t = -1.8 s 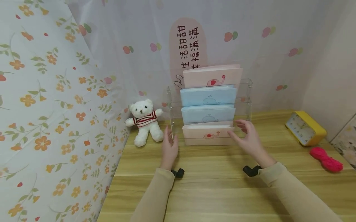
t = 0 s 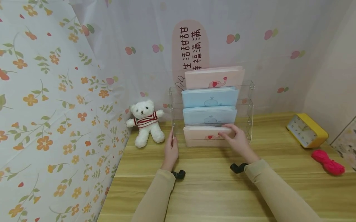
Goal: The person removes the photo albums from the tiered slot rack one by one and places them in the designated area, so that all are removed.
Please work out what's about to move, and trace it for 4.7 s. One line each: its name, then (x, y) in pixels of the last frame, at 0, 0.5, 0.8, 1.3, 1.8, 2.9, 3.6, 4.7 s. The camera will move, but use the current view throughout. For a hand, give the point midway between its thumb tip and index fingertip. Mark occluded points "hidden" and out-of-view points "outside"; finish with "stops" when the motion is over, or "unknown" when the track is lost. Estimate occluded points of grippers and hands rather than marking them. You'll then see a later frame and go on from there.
pink elephant photo album: (209, 136) (209, 136) (209, 136) (209, 132) (211, 133) (215, 160) (215, 176) (218, 185)
right hand: (222, 130) (223, 130) (223, 130) (225, 127) (230, 127) (226, 148) (226, 164) (228, 174)

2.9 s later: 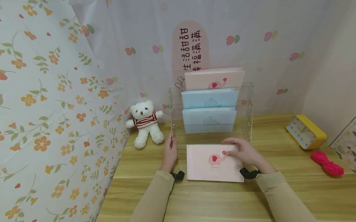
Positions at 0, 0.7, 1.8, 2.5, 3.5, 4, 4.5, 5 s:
pink elephant photo album: (214, 162) (215, 177) (217, 186) stops
right hand: (225, 149) (226, 165) (227, 176) (226, 169) (235, 112) (227, 109) (220, 113) (219, 115)

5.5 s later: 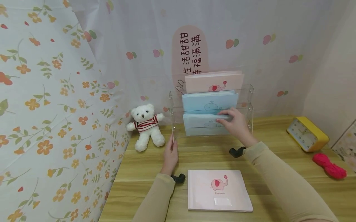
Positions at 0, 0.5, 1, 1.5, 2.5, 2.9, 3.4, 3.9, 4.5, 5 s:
pink elephant photo album: (218, 188) (218, 188) (218, 188) (218, 188) (218, 188) (218, 190) (219, 205) stops
blue whale photo album: (209, 125) (209, 121) (210, 117) (211, 139) (215, 153) (215, 156) (217, 165) stops
right hand: (219, 118) (223, 115) (224, 114) (226, 131) (226, 143) (225, 144) (225, 152) (225, 155) (224, 157) (226, 153)

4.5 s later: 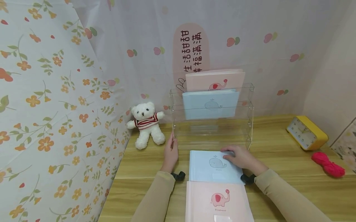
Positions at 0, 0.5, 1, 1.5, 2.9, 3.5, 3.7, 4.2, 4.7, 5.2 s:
blue whale photo album: (211, 105) (211, 105) (211, 105) (211, 105) (211, 105) (210, 106) (210, 105) (223, 95) (254, 106) (280, 126)
right hand: (224, 155) (225, 151) (234, 114) (237, 97) (223, 94) (224, 96) (226, 95) (246, 88) (285, 109) (313, 134)

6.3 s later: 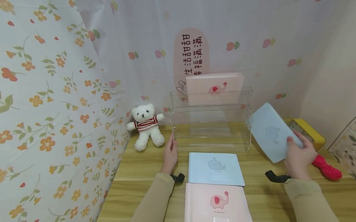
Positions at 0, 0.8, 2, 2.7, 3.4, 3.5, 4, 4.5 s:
blue whale photo album: (271, 133) (264, 136) (261, 139) (261, 139) (258, 138) stops
right hand: (295, 134) (285, 132) (277, 143) (273, 147) (262, 120) (261, 111) (248, 79) (227, 77)

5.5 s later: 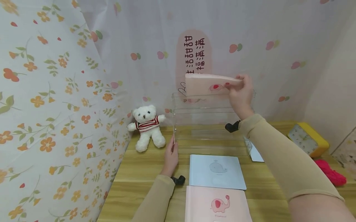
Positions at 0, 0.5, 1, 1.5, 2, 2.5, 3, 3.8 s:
pink elephant photo album: (212, 86) (227, 101) (246, 135) (258, 155) (274, 166) (283, 179) (281, 184) (282, 185)
right hand: (234, 81) (251, 95) (271, 130) (284, 152) (296, 157) (298, 160) (293, 167) (291, 173)

